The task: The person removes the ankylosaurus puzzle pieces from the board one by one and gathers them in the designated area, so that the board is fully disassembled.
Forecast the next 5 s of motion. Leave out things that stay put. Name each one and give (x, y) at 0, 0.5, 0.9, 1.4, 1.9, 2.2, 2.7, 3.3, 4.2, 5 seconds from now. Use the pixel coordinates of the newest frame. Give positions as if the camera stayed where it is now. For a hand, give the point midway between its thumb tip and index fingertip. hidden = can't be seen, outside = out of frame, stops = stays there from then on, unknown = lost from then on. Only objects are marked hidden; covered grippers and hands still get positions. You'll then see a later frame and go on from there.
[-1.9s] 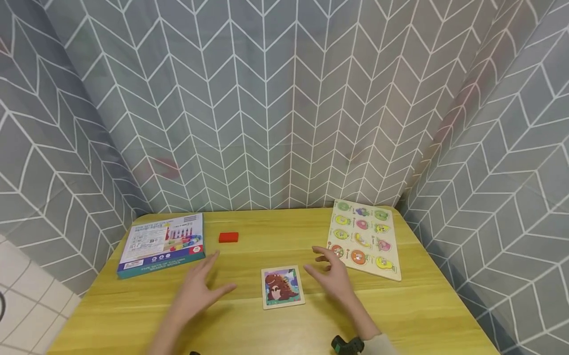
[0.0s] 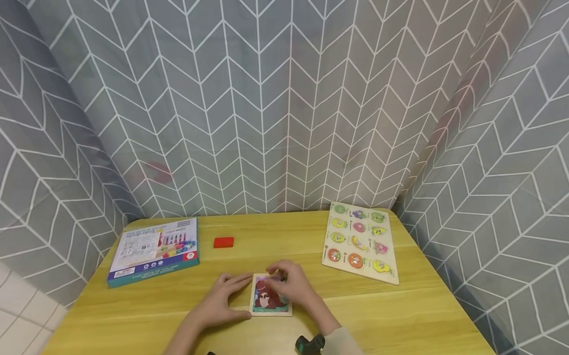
right hand: (263, 278) (259, 278) (253, 283) stops

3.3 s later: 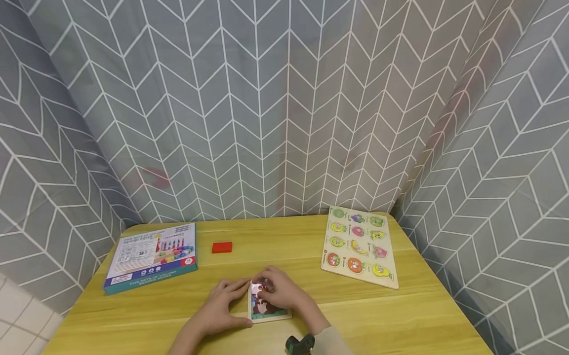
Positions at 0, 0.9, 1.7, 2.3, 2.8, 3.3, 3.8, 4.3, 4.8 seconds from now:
purple and brown corner puzzle piece: (258, 288) (259, 289) (259, 289) (259, 288) (258, 289) (258, 288) (286, 275) (292, 285) (293, 286)
right hand: (252, 290) (253, 289) (252, 289) (251, 288) (251, 289) (251, 288) (283, 276) (290, 284) (290, 286)

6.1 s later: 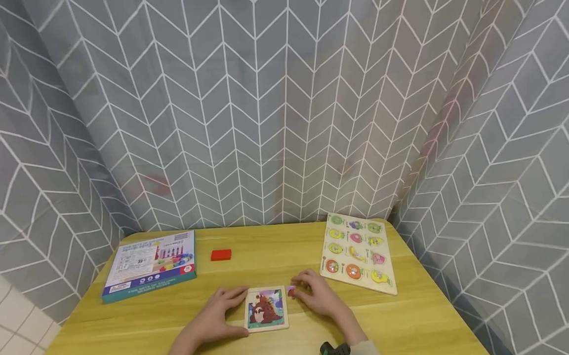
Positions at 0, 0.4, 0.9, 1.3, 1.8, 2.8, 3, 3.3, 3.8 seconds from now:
right hand: (288, 288) (275, 283) (255, 299) (256, 302) (256, 300) (256, 298) (257, 298) (258, 298) (260, 301)

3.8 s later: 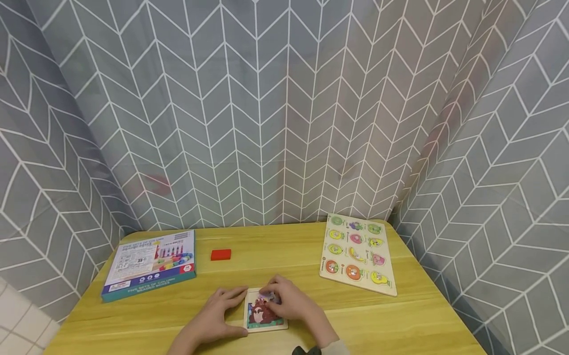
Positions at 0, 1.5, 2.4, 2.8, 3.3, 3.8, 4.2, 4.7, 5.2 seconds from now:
purple and brown edge puzzle piece: (269, 296) (308, 290) stops
right hand: (259, 301) (305, 291) (305, 292) (306, 274) (275, 284) (266, 305) (267, 304) (271, 299) (273, 298)

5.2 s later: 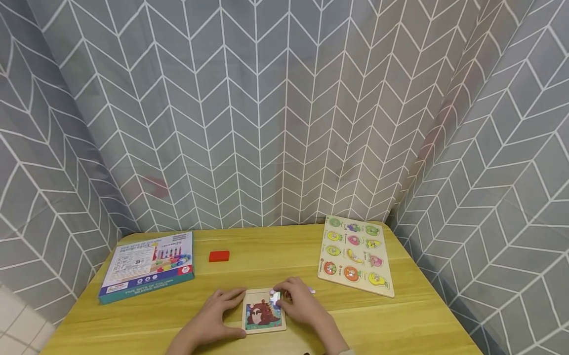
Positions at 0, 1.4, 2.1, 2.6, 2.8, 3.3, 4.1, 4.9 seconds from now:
blue and white corner puzzle piece: (275, 296) (280, 288) (327, 290) stops
right hand: (272, 299) (279, 289) (325, 288) (320, 289) (321, 289) (323, 288) (307, 284) (259, 288)

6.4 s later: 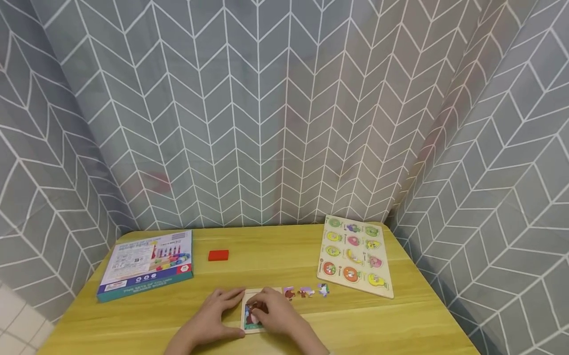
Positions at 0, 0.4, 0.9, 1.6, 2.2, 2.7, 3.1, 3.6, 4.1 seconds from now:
blue and brown edge puzzle piece: (251, 310) (251, 310) (251, 309) (251, 309) (253, 305) (256, 297) (272, 289) (294, 298) (293, 313)
right hand: (246, 311) (247, 311) (247, 311) (246, 310) (247, 306) (247, 299) (265, 291) (290, 301) (289, 315)

